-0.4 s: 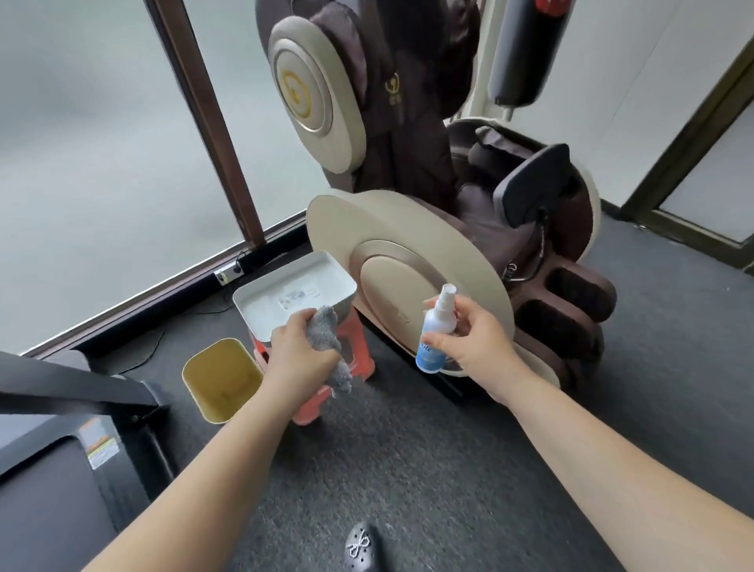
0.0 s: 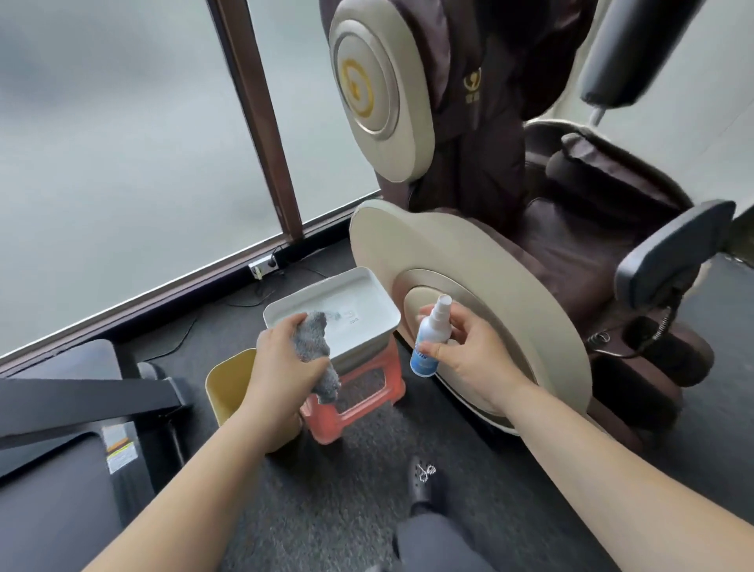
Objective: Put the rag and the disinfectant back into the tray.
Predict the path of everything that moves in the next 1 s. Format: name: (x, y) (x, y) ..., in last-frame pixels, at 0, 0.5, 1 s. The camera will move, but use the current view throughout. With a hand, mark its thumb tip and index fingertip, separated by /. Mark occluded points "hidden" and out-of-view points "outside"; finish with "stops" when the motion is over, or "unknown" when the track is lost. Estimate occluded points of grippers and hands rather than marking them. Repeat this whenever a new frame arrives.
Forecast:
gray rag: (316, 350) (286, 297) (261, 322)
white and blue disinfectant spray bottle: (431, 337) (357, 268) (330, 299)
left hand: (321, 361)/(307, 314) (295, 300)/(277, 273) (270, 326)/(253, 303)
right hand: (418, 346)/(418, 312) (355, 280)/(348, 260) (328, 310)/(323, 294)

